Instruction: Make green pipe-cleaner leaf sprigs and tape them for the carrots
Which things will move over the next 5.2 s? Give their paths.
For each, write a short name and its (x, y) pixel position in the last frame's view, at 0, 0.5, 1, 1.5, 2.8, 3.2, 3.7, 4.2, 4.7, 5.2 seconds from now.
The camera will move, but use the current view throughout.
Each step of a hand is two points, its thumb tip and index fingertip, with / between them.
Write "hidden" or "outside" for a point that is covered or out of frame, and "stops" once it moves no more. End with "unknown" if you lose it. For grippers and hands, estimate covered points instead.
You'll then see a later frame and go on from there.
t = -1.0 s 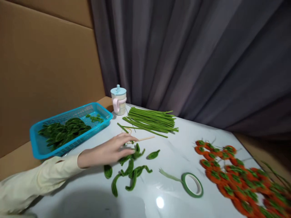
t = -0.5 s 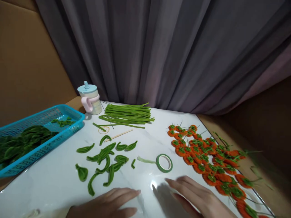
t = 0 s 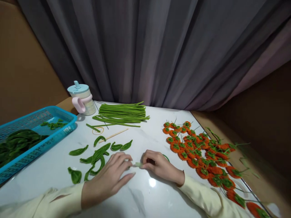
green floral tape roll: (164, 160) (163, 173) (163, 175) (162, 177) (161, 178) (164, 178) stops
green pipe-cleaner leaf: (126, 146) hidden hidden hidden (133, 165) (132, 160) (137, 157) (140, 162) (143, 161) (144, 163)
left hand: (132, 175)/(134, 169) (147, 152)/(142, 159) (143, 160)/(140, 166) (140, 160)/(138, 166) (140, 164)/(145, 164) (138, 162)/(138, 162) (145, 157)/(139, 162) (143, 165)/(144, 164) (140, 162)/(143, 164) (136, 164)/(145, 166)
right hand: (141, 165)/(145, 166) (150, 160)/(151, 162) (149, 165)/(147, 167) (147, 166)/(144, 169) (148, 164)/(144, 172) (149, 160)/(151, 167) (147, 164)/(146, 168) (149, 163)/(148, 167) (149, 162)/(148, 172) (148, 163)/(148, 172)

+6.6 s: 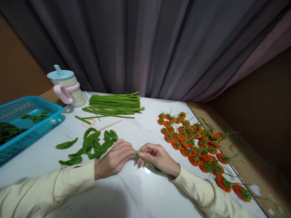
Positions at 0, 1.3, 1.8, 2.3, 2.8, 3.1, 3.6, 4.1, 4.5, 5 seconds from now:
green floral tape roll: (157, 167) (155, 168) (155, 169) (155, 169) (156, 160) (156, 156) (155, 167) (155, 170) stops
green pipe-cleaner leaf: (137, 153) (137, 156) (134, 157) (135, 159) (133, 161) (130, 162) (132, 157) (128, 165) (129, 163) (134, 157)
left hand: (132, 155)/(139, 155) (131, 156)/(137, 156) (134, 157)/(137, 159) (137, 157)/(137, 161) (138, 158)/(136, 161) (139, 157)/(137, 160) (137, 155)/(139, 155) (138, 159)/(137, 161) (137, 162)/(137, 164) (138, 157)/(138, 150)
right hand: (141, 154)/(140, 155) (140, 155)/(141, 157) (142, 159)/(143, 161) (142, 160)/(143, 162) (141, 161)/(138, 164) (145, 165)/(136, 164) (141, 155)/(142, 159) (140, 160)/(141, 163) (138, 163)/(137, 168) (139, 161)/(140, 166)

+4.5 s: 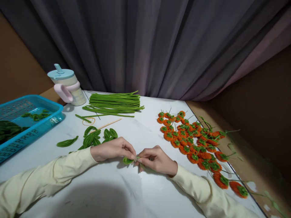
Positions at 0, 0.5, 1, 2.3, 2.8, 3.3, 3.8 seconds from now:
green floral tape roll: (152, 168) (153, 166) (153, 167) (152, 168) (154, 154) (155, 153) (155, 162)
green pipe-cleaner leaf: (128, 160) (133, 154) (137, 158) (135, 157) (130, 153) (128, 157) (133, 148)
left hand: (136, 159)/(136, 161) (137, 154)/(138, 147) (134, 154)/(137, 158) (136, 156)/(135, 164) (132, 155)/(132, 158) (140, 149)/(137, 155) (136, 150)/(137, 150)
right hand: (137, 160)/(137, 165) (138, 158)/(139, 163) (139, 158)/(140, 162) (139, 156)/(138, 161) (140, 158)/(134, 159) (144, 155)/(137, 153) (141, 151)/(140, 152)

